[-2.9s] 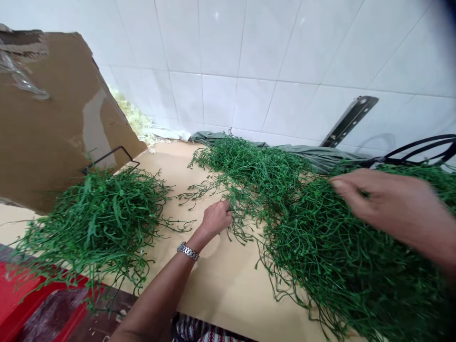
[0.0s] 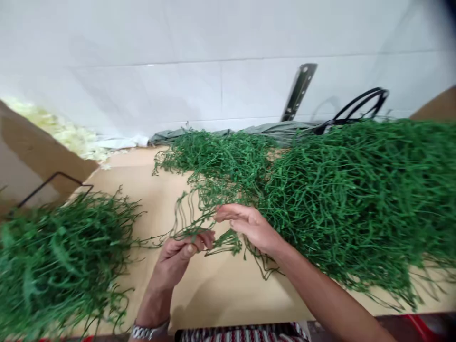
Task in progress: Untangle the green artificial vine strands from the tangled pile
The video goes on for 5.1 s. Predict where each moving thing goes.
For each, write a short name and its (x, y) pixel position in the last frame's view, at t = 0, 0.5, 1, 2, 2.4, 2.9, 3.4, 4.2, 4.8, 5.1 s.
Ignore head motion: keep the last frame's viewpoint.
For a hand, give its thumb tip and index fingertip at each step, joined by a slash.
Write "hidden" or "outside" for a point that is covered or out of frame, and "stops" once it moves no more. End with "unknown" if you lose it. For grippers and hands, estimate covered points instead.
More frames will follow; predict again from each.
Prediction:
branching green vine sprig: (192, 224) (191, 251) (197, 247) (192, 254) (197, 260) (197, 249) (198, 261) (206, 273) (203, 276) (200, 271)
left hand: (195, 248)/(202, 255) (192, 281)/(195, 291) (193, 271)/(197, 280) (191, 253)/(194, 259) (189, 253)/(190, 261) (193, 249)/(194, 253) (191, 253)/(192, 258) (204, 258)/(203, 269) (208, 253)/(196, 272) (206, 247)/(198, 264)
right hand: (231, 224)/(215, 212) (213, 244)/(202, 233) (206, 245)/(209, 249) (197, 246)/(202, 251) (210, 242)/(215, 237) (202, 258)/(204, 259) (206, 259)/(206, 266) (208, 258)/(194, 246) (216, 236)/(214, 244) (210, 225)/(209, 232)

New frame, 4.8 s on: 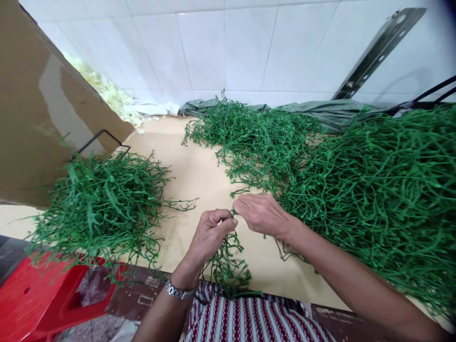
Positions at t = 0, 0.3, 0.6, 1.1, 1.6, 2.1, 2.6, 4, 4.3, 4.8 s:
branching green vine sprig: (230, 239) (228, 235) (228, 233) (228, 229) (239, 233) (239, 242) (245, 242) stops
left hand: (237, 221)/(224, 234) (236, 215)/(228, 229) (237, 214)/(231, 227) (232, 210)/(225, 223) (238, 213)/(238, 222) (245, 231)/(248, 248) (252, 220)/(251, 232) (243, 219)/(248, 226) stops
right hand: (244, 208)/(241, 215) (240, 197)/(237, 203) (241, 196)/(238, 203) (242, 201)/(240, 208) (252, 213)/(243, 214) (269, 230)/(266, 235) (264, 218)/(260, 223) (252, 216)/(252, 219) stops

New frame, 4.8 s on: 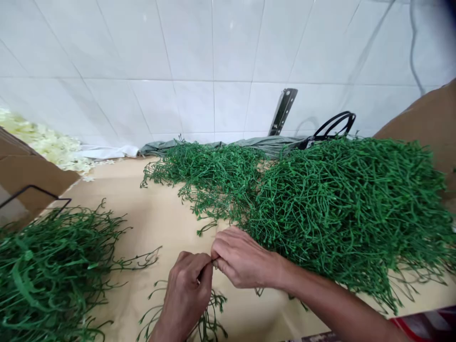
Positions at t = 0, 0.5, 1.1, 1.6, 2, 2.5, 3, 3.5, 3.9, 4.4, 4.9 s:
branching green vine sprig: (211, 290) (211, 289) (209, 297) (208, 308) (208, 311) (212, 298) (212, 297) (213, 288) (214, 278) (209, 275) (199, 276)
left hand: (207, 259)/(213, 273) (210, 261)/(217, 263) (208, 266)/(214, 280) (207, 277)/(211, 300) (215, 288)/(221, 307) (211, 273)/(216, 281) (211, 271)/(214, 280) (210, 266)/(215, 270) (205, 257)/(206, 261) (195, 252)/(195, 257) (185, 255)/(187, 259)
right hand: (218, 259)/(217, 260) (218, 258)/(217, 263) (214, 270)/(223, 268) (228, 265)/(228, 280) (226, 280)/(231, 293) (216, 273)/(212, 269) (217, 269)/(215, 271) (209, 269)/(215, 265) (215, 253)/(213, 254) (219, 258)/(220, 251) (230, 234)/(230, 236)

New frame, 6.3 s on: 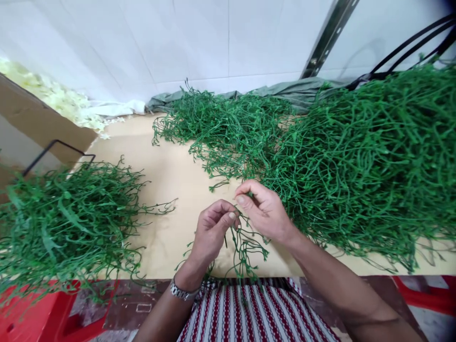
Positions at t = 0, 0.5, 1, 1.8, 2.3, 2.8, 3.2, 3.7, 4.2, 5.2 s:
branching green vine sprig: (242, 237) (250, 238) (247, 234) (240, 242) (237, 247) (233, 245) (237, 244) (229, 244) (225, 253) (221, 230)
handful of green vine strands: hidden (274, 185) (257, 213) (257, 225) (256, 229) (257, 220) (253, 220) (250, 227) (253, 229) (264, 204)
left hand: (238, 213)/(236, 217) (243, 211)/(241, 214) (241, 213)/(241, 214) (242, 227)/(243, 223) (246, 234)/(244, 242) (242, 228)/(240, 235) (237, 222)/(243, 231) (233, 225)/(241, 235) (237, 237)/(239, 239) (221, 208)/(220, 208)
right hand: (237, 197)/(236, 201) (265, 185)/(260, 192) (246, 217)/(244, 215) (252, 223)/(245, 224) (247, 229)/(251, 240) (246, 218)/(245, 231) (244, 227)/(244, 235) (238, 228)/(244, 237) (241, 242)/(242, 247) (255, 206)/(257, 217)

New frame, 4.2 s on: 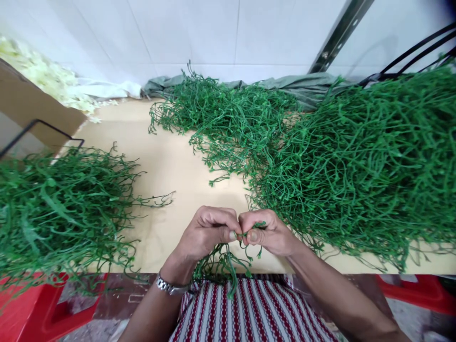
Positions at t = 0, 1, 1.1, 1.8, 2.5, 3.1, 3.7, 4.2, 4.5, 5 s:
branching green vine sprig: (229, 252) (223, 227) (224, 226) (224, 230) (220, 247) (221, 245) (225, 235) (227, 250) (227, 249) (205, 225)
handful of green vine strands: (259, 227) (271, 202) (260, 201) (241, 217) (241, 228) (264, 204) (242, 209) (245, 217) (245, 216) (275, 196)
left hand: (244, 236)/(244, 237) (224, 204)/(223, 203) (223, 202)/(224, 202) (230, 218)/(230, 215) (229, 230)/(230, 245) (221, 222)/(222, 225) (228, 217)/(238, 213) (227, 218)/(232, 222) (223, 215)/(227, 222) (214, 197)/(216, 206)
right hand: (246, 240)/(245, 245) (262, 203)/(262, 215) (247, 204)/(245, 210) (231, 217)/(232, 225) (238, 235)/(248, 238) (256, 210)/(259, 224) (230, 217)/(233, 222) (236, 228)/(235, 231) (238, 233)/(238, 234) (265, 195)/(261, 202)

